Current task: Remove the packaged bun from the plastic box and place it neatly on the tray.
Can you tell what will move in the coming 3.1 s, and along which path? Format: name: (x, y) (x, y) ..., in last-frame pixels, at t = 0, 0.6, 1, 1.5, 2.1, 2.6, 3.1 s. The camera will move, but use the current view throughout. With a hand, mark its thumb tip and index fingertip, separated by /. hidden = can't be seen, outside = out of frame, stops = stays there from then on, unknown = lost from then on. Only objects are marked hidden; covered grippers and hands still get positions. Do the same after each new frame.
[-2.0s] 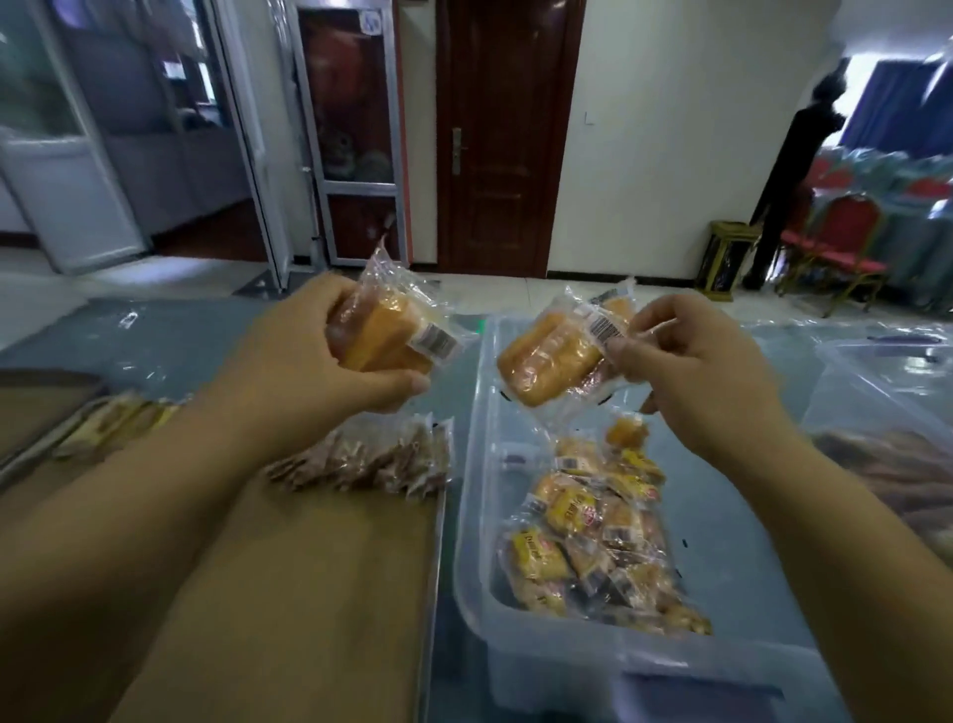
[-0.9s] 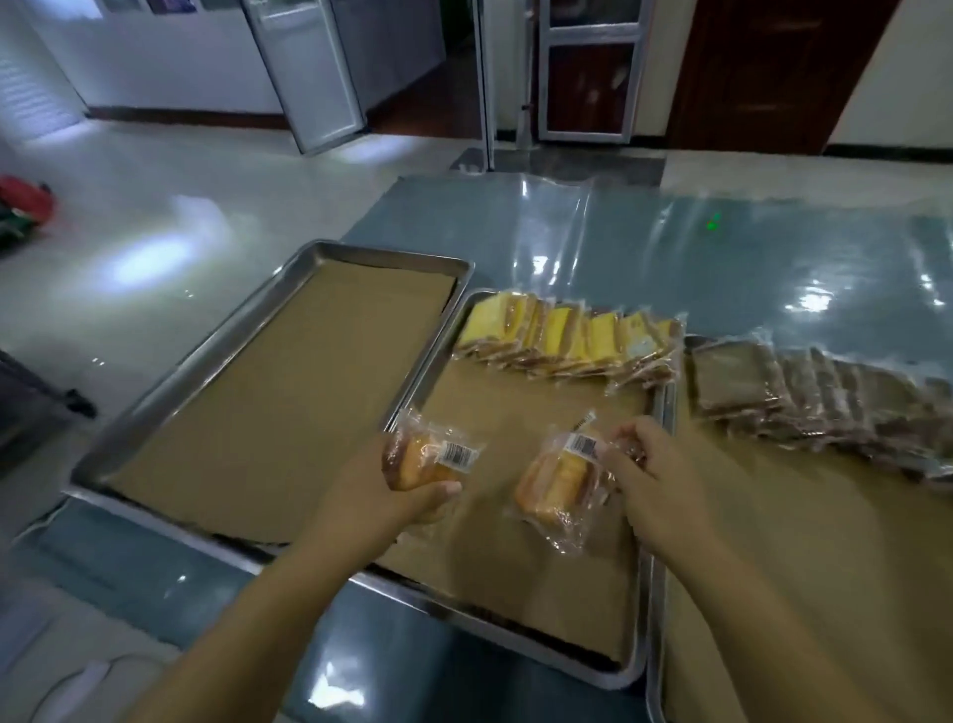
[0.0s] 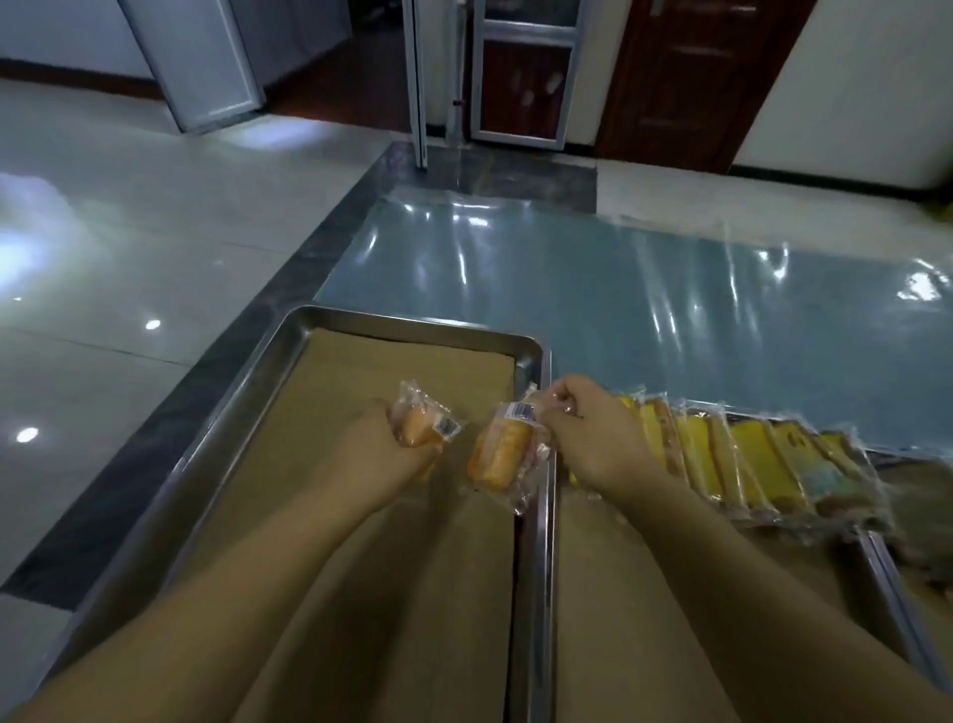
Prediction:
clear-wrapped buns with barcode: (421, 426) (467, 369) (457, 388) (458, 359) (450, 371) stops
clear-wrapped buns with barcode: (506, 450) (505, 389) (503, 390) (502, 365) (510, 374) stops
left hand: (437, 446)/(411, 428) (477, 373)/(463, 346) (461, 442)/(466, 376) (470, 385)/(468, 346) (488, 465)/(478, 424) outside unknown
right hand: (540, 400)/(538, 405) (523, 353)/(532, 337) (495, 428)/(502, 371) (497, 394)/(501, 356) (597, 480)/(609, 445) outside unknown

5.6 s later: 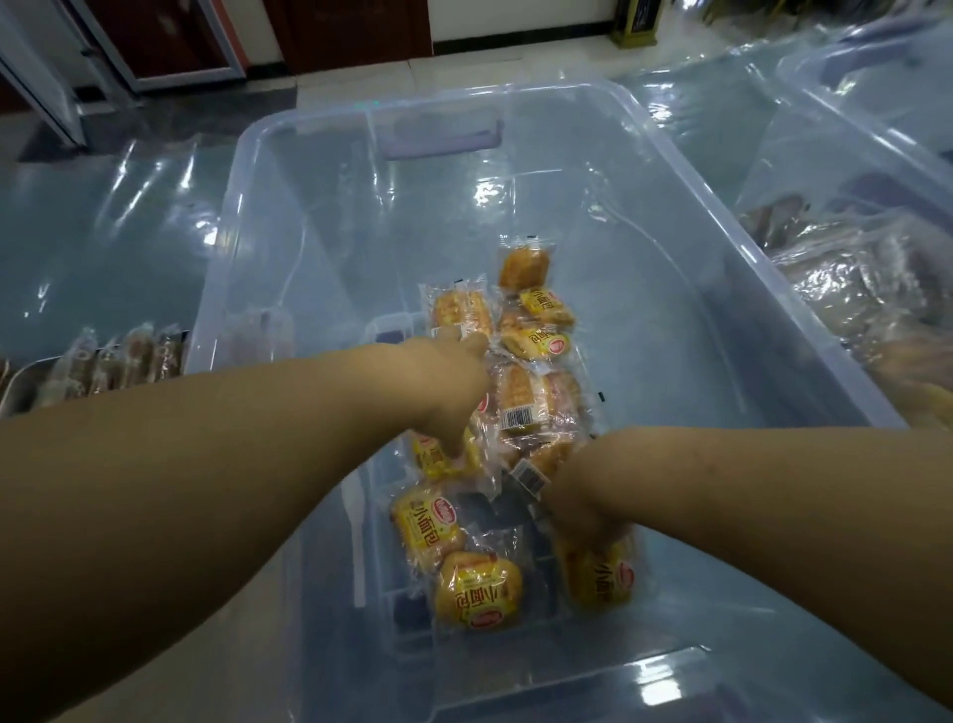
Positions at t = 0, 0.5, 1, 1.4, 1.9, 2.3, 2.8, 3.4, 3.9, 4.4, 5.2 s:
yellow-label packaged buns: hidden (437, 443) (416, 394) (198, 248) outside outside outside outside outside outside outside
yellow-label packaged buns: hidden (596, 548) (573, 391) (473, 222) outside outside outside outside outside outside outside

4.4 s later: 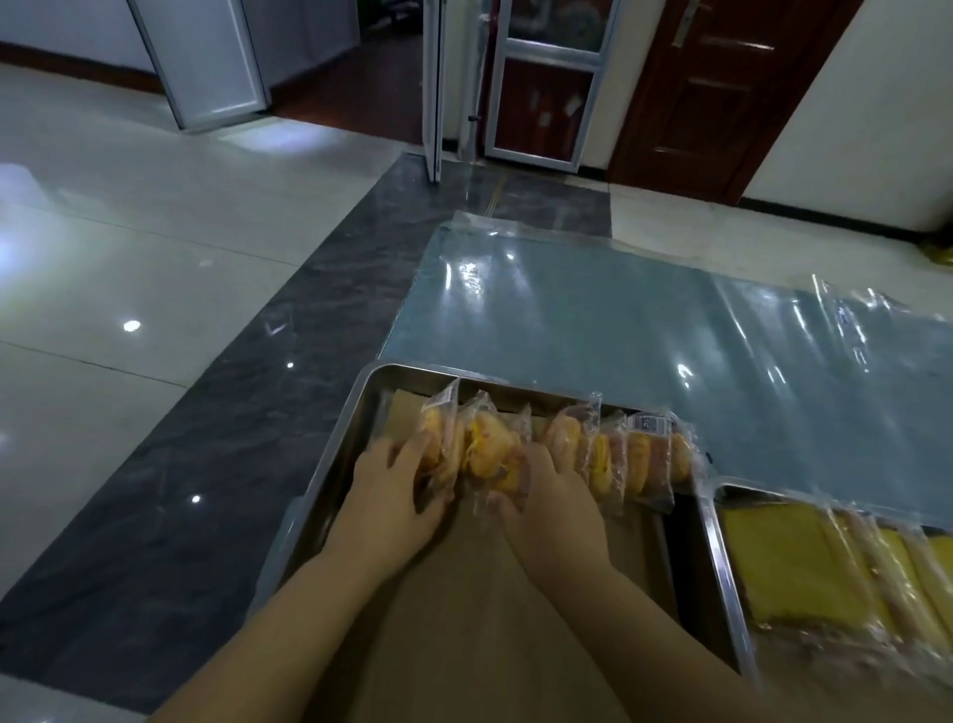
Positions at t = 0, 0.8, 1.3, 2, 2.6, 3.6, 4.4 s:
yellow-label packaged buns: (439, 443) (457, 430) (458, 440) stops
yellow-label packaged buns: (494, 450) (516, 446) stops
left hand: (450, 490)/(436, 430) (463, 509)/(450, 432) outside unknown
right hand: (491, 488)/(509, 444) (544, 477)/(552, 428) outside unknown

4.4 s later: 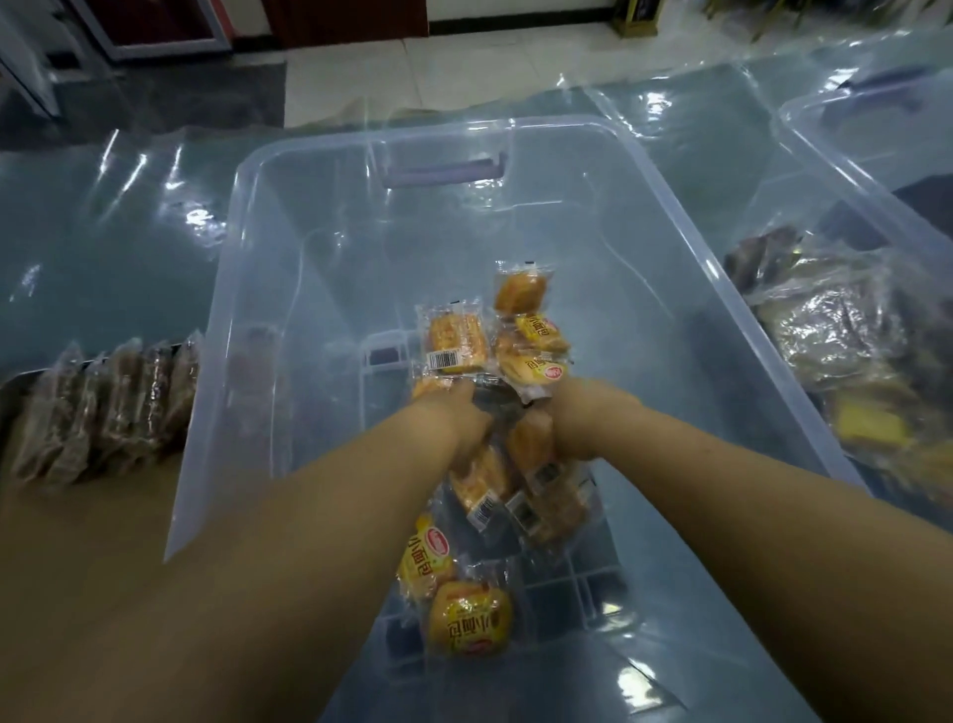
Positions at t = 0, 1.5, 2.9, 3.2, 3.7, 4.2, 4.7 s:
clear-wrapped golden buns: (476, 474) (410, 410) outside outside outside outside outside
clear-wrapped golden buns: (548, 480) (543, 455) outside outside outside outside outside
left hand: (459, 468)/(480, 431) (419, 411)/(421, 281) outside outside outside outside outside
right hand: (558, 433)/(557, 424) (531, 448)/(546, 417) outside outside outside outside outside

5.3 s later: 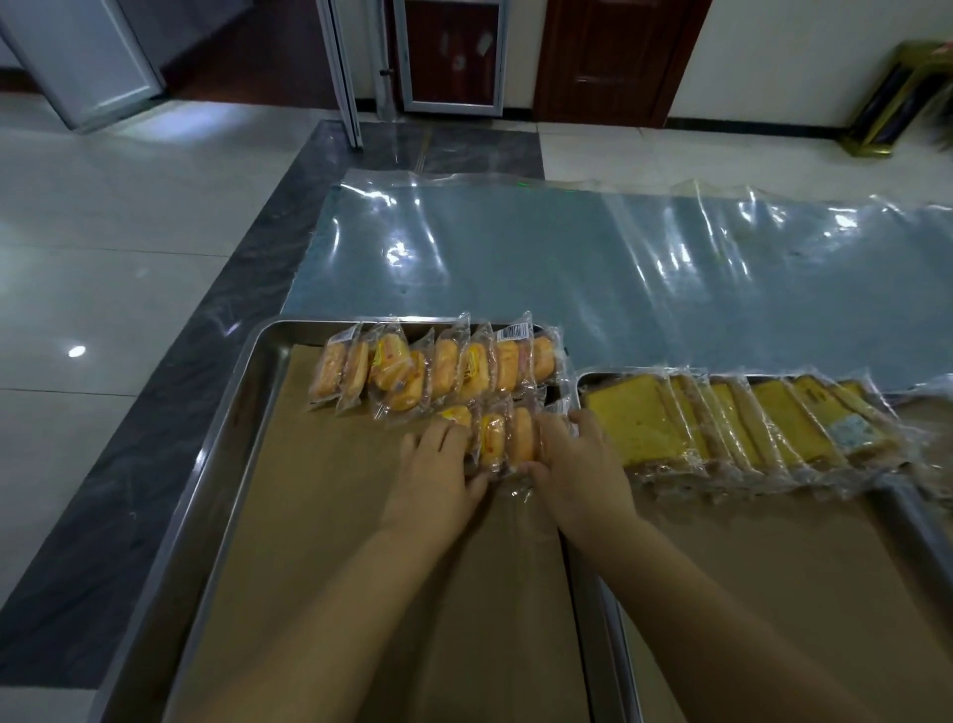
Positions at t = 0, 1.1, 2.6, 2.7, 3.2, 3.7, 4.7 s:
left hand: (492, 466)/(472, 421) outside outside outside outside outside outside
right hand: (525, 458)/(536, 406) outside outside outside outside outside outside

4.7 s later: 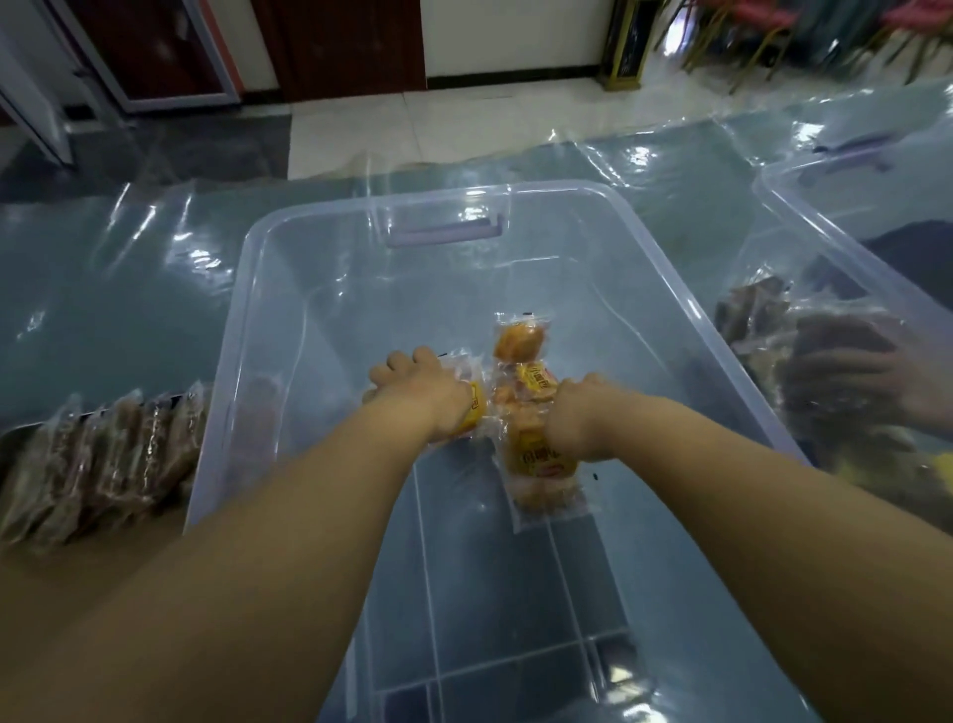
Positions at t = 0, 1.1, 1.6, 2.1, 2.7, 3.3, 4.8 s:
yellow-label packaged buns: (462, 405) (438, 417) (427, 422) (343, 410) hidden hidden outside
yellow-label packaged buns: (538, 444) (509, 482) (507, 493) (530, 375) hidden outside outside
left hand: (443, 396)/(424, 379) (439, 434)/(431, 381) (431, 430)/(422, 384) (375, 378)/(312, 306) unknown
right hand: (548, 426)/(558, 406) (496, 470)/(547, 413) (491, 476)/(523, 457) (523, 346)/(574, 343) unknown

